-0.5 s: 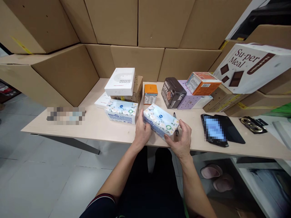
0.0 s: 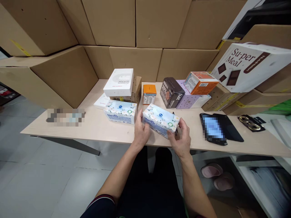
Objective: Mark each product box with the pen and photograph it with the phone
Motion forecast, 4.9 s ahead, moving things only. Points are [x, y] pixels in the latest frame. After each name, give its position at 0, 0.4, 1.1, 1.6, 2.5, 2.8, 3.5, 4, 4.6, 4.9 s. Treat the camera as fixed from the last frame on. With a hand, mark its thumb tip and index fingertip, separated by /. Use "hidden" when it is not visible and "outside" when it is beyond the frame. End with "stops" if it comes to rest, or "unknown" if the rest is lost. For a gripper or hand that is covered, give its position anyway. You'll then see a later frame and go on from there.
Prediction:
white and blue tissue pack: [161, 120] [163, 120] [168, 114] [164, 114] [163, 115] [164, 115] [166, 118] [164, 113] [158, 112] [158, 112]
black pen: [174, 114] [174, 114] [174, 114] [174, 114] [184, 119] [187, 120] [188, 120] [202, 119] [177, 106] [175, 106]
left hand: [147, 122]/[142, 108] [144, 121]/[142, 111] [147, 123]/[144, 112] [151, 123]/[149, 111] [154, 124]/[150, 111] [153, 125]/[148, 108] [150, 117]/[146, 109] [160, 125]/[159, 114] [161, 124]/[157, 113] [161, 123]/[157, 113]
right hand: [167, 131]/[180, 118] [181, 116]/[178, 115] [177, 124]/[178, 115] [168, 124]/[171, 121] [180, 124]/[178, 115] [187, 123]/[181, 119] [192, 122]/[185, 119] [200, 114]/[201, 116] [164, 104]/[162, 108] [163, 105]/[162, 110]

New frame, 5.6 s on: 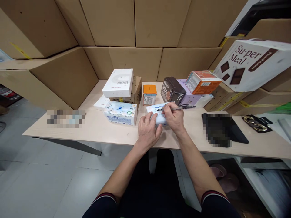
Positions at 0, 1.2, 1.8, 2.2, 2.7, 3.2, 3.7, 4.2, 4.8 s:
white and blue tissue pack: [158, 114] [152, 115] stops
black pen: [179, 108] [179, 124] stops
rugged black phone: [216, 130] [212, 126] [205, 128] [178, 125] [171, 128] stops
left hand: [160, 124]/[157, 114] [161, 136]/[168, 130] [175, 139]/[180, 133] [173, 138]/[163, 118] [167, 133]/[156, 116] [169, 133]/[158, 115] [171, 136]/[164, 119] stops
right hand: [164, 105]/[163, 110] [202, 131]/[220, 128] [197, 134]/[216, 127] [172, 137]/[188, 126] [167, 138]/[182, 127] [167, 138]/[183, 127] stops

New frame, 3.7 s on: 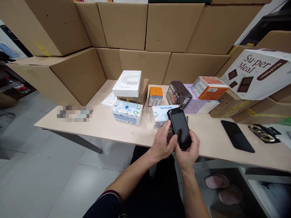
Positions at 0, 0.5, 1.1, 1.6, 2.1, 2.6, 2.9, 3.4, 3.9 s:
white and blue tissue pack: [161, 114] [161, 114] [161, 114] [161, 114] [161, 114] [161, 114] [164, 113] [157, 111] [156, 99]
rugged black phone: [180, 128] [180, 128] [180, 128] [188, 129] [217, 136] [218, 139] stops
left hand: [175, 138]/[170, 121] [175, 137]/[171, 122] [175, 138]/[171, 122] [175, 138]/[172, 122] [174, 135]/[173, 123] [169, 129]/[169, 122] [165, 128]/[157, 117] [165, 136]/[165, 127] [166, 135]/[168, 127]
right hand: [174, 139]/[190, 130] [173, 139]/[190, 131] [173, 139]/[190, 131] [178, 140]/[198, 133] [207, 142]/[229, 137] [200, 137]/[214, 127] [170, 126]/[175, 106] [162, 123]/[165, 112] [166, 109]/[165, 101]

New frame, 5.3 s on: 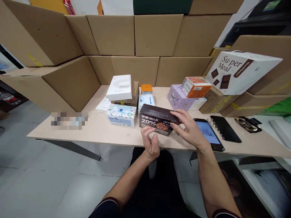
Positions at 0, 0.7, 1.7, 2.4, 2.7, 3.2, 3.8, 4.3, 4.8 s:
dark brown 20% box: [159, 120] [157, 116] [161, 120] [161, 122] [165, 122] [164, 121] [167, 127] [162, 123] [161, 123]
left hand: [154, 136]/[154, 130] [150, 124]/[139, 113] [148, 122]/[144, 115] [149, 123]/[145, 116] [145, 126]/[143, 117] [138, 127]/[141, 116] [149, 126]/[147, 116] [146, 126]/[148, 117] [146, 126]/[149, 118]
right hand: [173, 124]/[169, 113] [166, 122]/[169, 108] [178, 116]/[173, 115] [173, 134]/[176, 122] [181, 127]/[185, 118] [177, 128]/[181, 116] [181, 118]/[181, 120] [182, 117]/[177, 117] [184, 124]/[180, 123]

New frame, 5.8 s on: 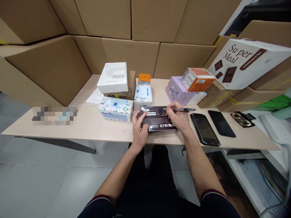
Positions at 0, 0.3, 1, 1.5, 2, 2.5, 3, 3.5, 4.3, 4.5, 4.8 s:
black pen: [180, 110] [179, 110] [191, 112] [176, 112] [182, 120] stops
rugged black phone: [205, 129] [205, 129] [205, 129] [205, 129] [202, 128] [196, 127] [179, 127] [176, 129] [175, 127] [175, 127] [179, 125]
dark brown 20% box: [158, 119] [158, 119] [159, 119] [160, 119] [160, 119] [160, 121] [152, 120] stops
left hand: [145, 123]/[148, 112] [145, 123]/[148, 112] [145, 123]/[147, 113] [145, 123]/[147, 112] [146, 123]/[147, 113] [147, 127]/[143, 116] [171, 137]/[169, 121] [172, 133]/[166, 118] [170, 131]/[164, 116] [171, 131]/[163, 116] [170, 133]/[163, 116]
right hand: [167, 107]/[168, 110] [166, 108]/[167, 111] [177, 104]/[177, 106] [177, 118]/[171, 112] [193, 135]/[213, 128] [193, 134]/[207, 125] [174, 138]/[193, 124] [171, 139]/[188, 126] [169, 138]/[188, 124] [169, 138]/[188, 124] [173, 137]/[194, 124]

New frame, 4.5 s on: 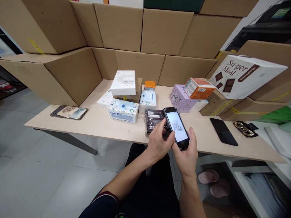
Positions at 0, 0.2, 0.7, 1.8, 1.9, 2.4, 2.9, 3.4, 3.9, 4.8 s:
rugged black phone: [176, 128] [180, 127] [201, 131] [204, 133] stops
dark brown 20% box: [155, 119] [155, 119] [161, 121] [177, 116] [179, 115] [164, 101] [163, 93] stops
orange printed product box: [200, 88] [200, 88] [200, 88] [200, 88] [200, 88] [200, 88] [195, 85] [196, 91] [165, 119] [160, 119]
left hand: [173, 132]/[166, 118] [172, 134]/[166, 117] [156, 129]/[155, 121] [166, 125]/[165, 122] [169, 123]/[168, 120] [162, 122]/[159, 113] [161, 128]/[164, 125] [160, 127]/[163, 126] [153, 123]/[154, 117] [153, 119]/[151, 112]
right hand: [171, 139]/[190, 128] [175, 138]/[195, 128] [194, 137]/[211, 130] [158, 134]/[183, 118] [160, 129]/[184, 115] [163, 109]/[166, 94] [185, 87]/[194, 79] [189, 99]/[204, 86] [157, 126]/[169, 115] [164, 125]/[168, 118]

